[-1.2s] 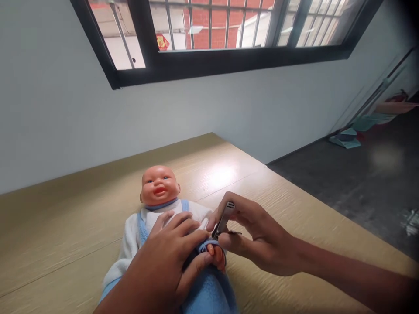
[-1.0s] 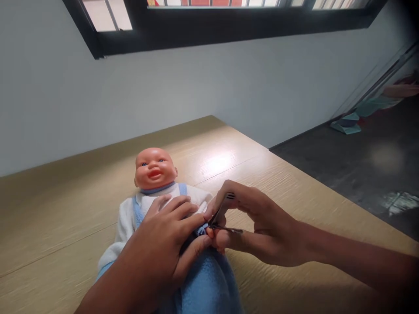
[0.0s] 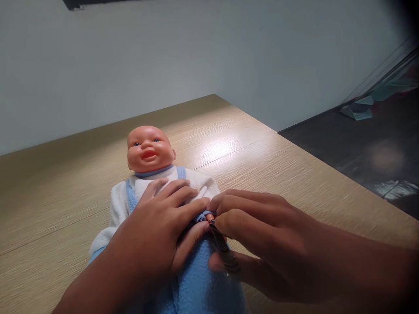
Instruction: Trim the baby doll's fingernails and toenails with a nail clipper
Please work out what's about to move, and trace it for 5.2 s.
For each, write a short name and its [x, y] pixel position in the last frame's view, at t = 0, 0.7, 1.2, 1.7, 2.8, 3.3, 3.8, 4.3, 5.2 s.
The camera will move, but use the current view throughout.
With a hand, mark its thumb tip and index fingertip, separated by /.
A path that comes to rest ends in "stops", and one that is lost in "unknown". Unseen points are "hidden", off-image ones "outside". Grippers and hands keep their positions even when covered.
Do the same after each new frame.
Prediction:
metal nail clipper: [223, 248] [242, 244] [232, 273] [231, 277] [236, 274] [227, 272] [226, 279] [232, 284] [225, 280]
left hand: [205, 223]/[208, 215] [207, 223]/[211, 213] [211, 225]/[216, 207] [211, 228]/[215, 207] [211, 223]/[216, 203] stops
right hand: [218, 248]/[221, 246] [221, 255]/[224, 224] [250, 291]/[227, 245] [229, 301]/[227, 255] [214, 292]/[226, 257] [222, 254]/[233, 251] [250, 267]/[228, 260] [217, 296]/[228, 244] [230, 261]/[223, 263]

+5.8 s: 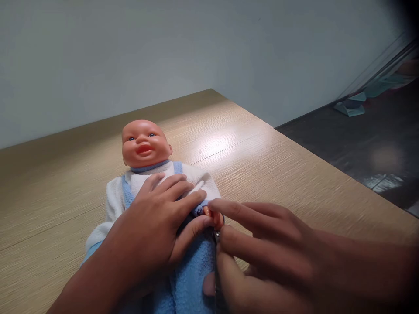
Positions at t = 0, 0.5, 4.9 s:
metal nail clipper: [218, 266] [239, 272] hidden
baby doll in blue overalls: [162, 222] [162, 223] outside
right hand: [214, 256]/[208, 243] [211, 261]/[221, 241] unknown

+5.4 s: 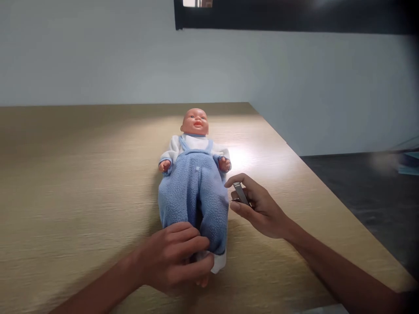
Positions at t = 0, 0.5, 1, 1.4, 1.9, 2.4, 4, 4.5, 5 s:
metal nail clipper: [241, 194] [232, 210] [236, 211] [219, 294] hidden hidden hidden outside outside
left hand: [204, 270]/[207, 260] [204, 272]/[210, 255] [201, 271]/[204, 246] [195, 273]/[208, 248] [193, 270]/[206, 248] [196, 270]/[205, 245] [195, 268]/[208, 250] stops
right hand: [228, 204]/[227, 191] [220, 224]/[219, 191] [222, 225]/[225, 191] [224, 310]/[237, 300] outside outside/[240, 308] unknown

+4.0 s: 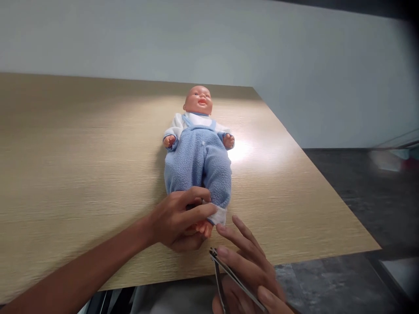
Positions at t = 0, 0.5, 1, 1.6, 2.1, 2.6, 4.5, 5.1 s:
metal nail clipper: hidden [219, 267] [218, 266] [219, 267] [221, 262] [221, 265] [210, 251] [188, 250]
left hand: [201, 227]/[214, 212] [199, 228]/[214, 210] [201, 227]/[214, 211] [201, 227]/[214, 211] [204, 226]/[214, 210] [204, 226]/[214, 212] [204, 228]/[217, 203] [204, 228]/[216, 201]

